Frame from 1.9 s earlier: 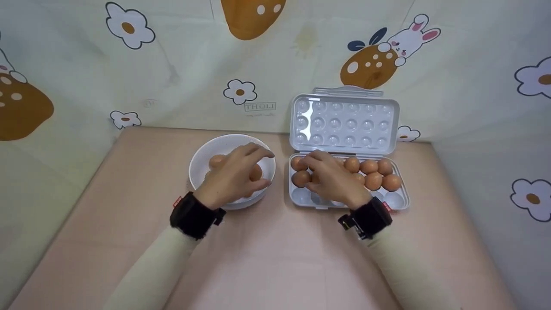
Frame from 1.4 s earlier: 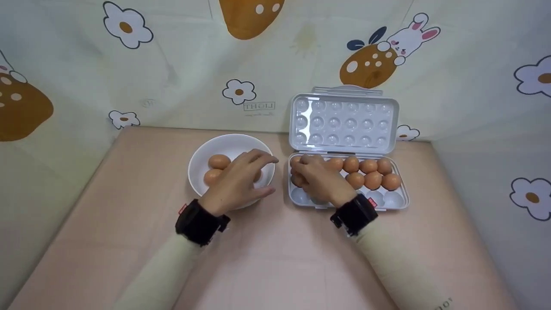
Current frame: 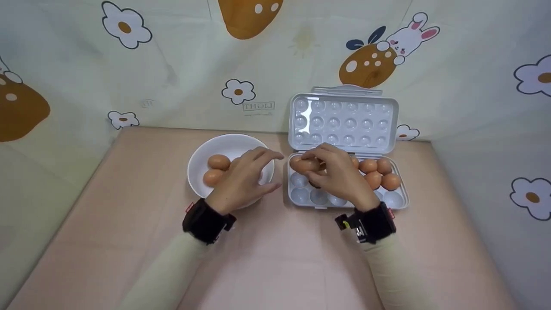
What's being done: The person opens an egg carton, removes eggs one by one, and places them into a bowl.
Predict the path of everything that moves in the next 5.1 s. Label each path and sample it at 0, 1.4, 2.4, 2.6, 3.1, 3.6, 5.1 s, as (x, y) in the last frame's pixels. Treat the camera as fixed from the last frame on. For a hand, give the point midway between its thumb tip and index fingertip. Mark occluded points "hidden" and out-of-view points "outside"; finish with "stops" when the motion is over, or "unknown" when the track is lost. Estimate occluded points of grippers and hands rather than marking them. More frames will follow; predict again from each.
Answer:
brown egg: (304, 165) (307, 174) (275, 151) (261, 145) (238, 149) (233, 151) (234, 157)
left hand: (278, 173) (302, 176) (275, 155) (261, 150) (238, 152) (233, 153) (235, 156)
right hand: (301, 168) (303, 175) (308, 171) stops

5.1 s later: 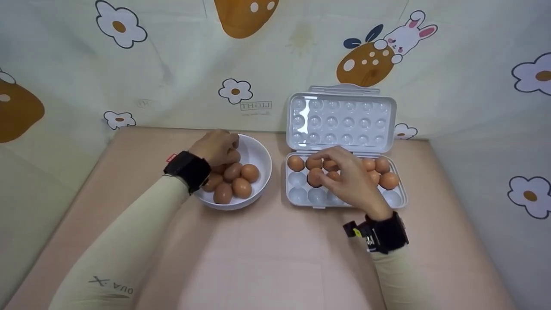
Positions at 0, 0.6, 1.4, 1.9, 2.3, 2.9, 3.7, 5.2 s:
brown egg: (315, 177) (315, 177) (316, 177) (315, 179) (313, 178) (314, 168) (293, 172) (222, 162)
left hand: (233, 156) (257, 160) (279, 180) (284, 184) (282, 181) (284, 174) (291, 176) (222, 168)
right hand: (310, 171) (314, 176) (314, 178) (315, 185) (309, 185) (308, 170) (291, 172) (310, 166)

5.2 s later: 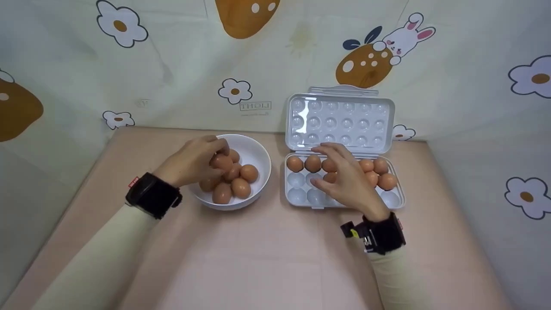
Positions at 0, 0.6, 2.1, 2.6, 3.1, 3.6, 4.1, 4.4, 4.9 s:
brown egg: (221, 163) (220, 172) (226, 177) (226, 177) hidden hidden hidden hidden (225, 176)
left hand: (221, 168) (224, 174) (228, 178) (229, 177) unknown
right hand: (308, 167) (312, 168) (314, 169) (314, 169) (316, 168) (324, 171) (324, 183) (324, 188) (328, 189)

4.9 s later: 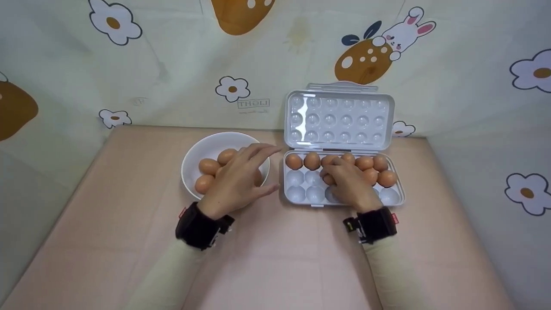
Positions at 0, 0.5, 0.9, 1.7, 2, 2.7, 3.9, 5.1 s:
brown egg: (330, 177) (331, 169) (319, 160) (301, 166) (300, 167) (256, 151) (215, 150) (211, 153)
left hand: (278, 169) (281, 168) (290, 165) (298, 168) (297, 169) (257, 154) (216, 151) (213, 149)
right hand: (327, 187) (323, 171) (313, 162) (298, 165) (298, 165) (318, 154) (315, 159) (321, 160)

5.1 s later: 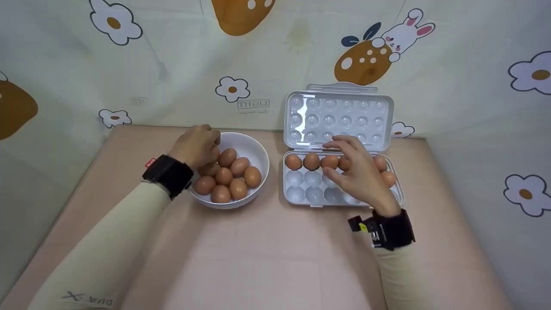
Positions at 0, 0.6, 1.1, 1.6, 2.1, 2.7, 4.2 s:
brown egg: hidden (349, 177) (347, 178) (347, 178) (347, 178) (344, 169) (298, 171)
left hand: (213, 150) (247, 152) (266, 162) (273, 166) (275, 171) (281, 170) (298, 173)
right hand: (321, 161) (336, 168) (338, 179) (341, 186) (346, 185) (337, 171) (298, 170)

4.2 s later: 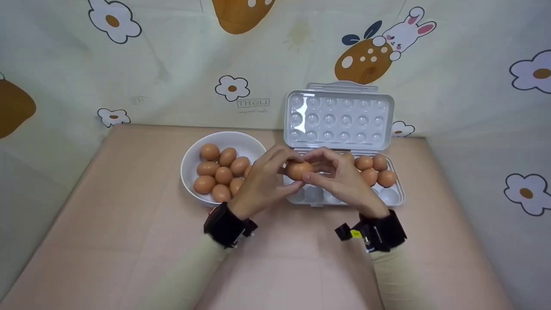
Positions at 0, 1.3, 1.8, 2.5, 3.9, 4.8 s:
brown egg: (299, 171) (242, 144) (241, 147) stops
left hand: (299, 173) (241, 147) (240, 150) (242, 149) (277, 161) (283, 165)
right hand: (299, 170) (336, 151) (336, 153) (334, 154) (355, 178) (362, 185)

